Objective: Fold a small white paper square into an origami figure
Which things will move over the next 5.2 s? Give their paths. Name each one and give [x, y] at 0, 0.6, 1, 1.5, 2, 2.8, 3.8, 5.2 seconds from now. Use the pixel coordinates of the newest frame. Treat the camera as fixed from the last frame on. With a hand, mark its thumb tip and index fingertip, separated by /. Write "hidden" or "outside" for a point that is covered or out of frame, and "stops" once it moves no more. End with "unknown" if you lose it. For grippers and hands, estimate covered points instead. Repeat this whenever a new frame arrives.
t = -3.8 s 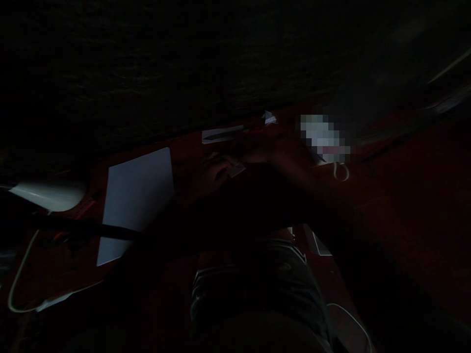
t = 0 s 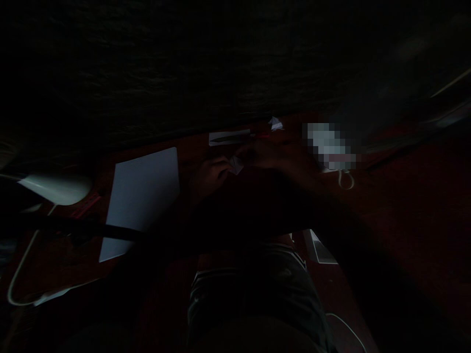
small folded white paper: [235, 165] [237, 162] [242, 163] [241, 163] [236, 163] [230, 158] [225, 160] [237, 162]
left hand: [226, 170]/[233, 173] [226, 169]/[234, 171] [232, 170]/[239, 167] [229, 169]/[238, 168] [228, 167]/[232, 169] [230, 162]/[224, 166] [226, 157]/[219, 163] [227, 173]/[239, 171]
right hand: [240, 164]/[232, 160] [241, 164]/[235, 157] [245, 163]/[238, 159] [242, 160]/[239, 161] [240, 166]/[239, 163] [225, 162]/[230, 164] [224, 163]/[227, 162] [239, 160]/[233, 157]

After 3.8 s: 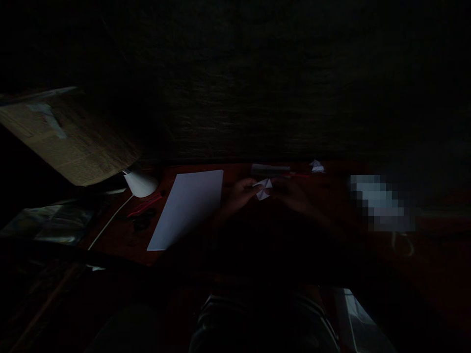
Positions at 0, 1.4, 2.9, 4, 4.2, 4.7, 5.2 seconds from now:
small folded white paper: [263, 188] [273, 192] stops
left hand: [265, 186]/[257, 190] [262, 200]/[273, 201] stops
right hand: [262, 191]/[264, 190] [275, 190]/[270, 187] [280, 193]/[274, 196] [278, 194]/[272, 193] [277, 195]/[272, 195] [278, 197]/[274, 197] [276, 193]/[270, 193]

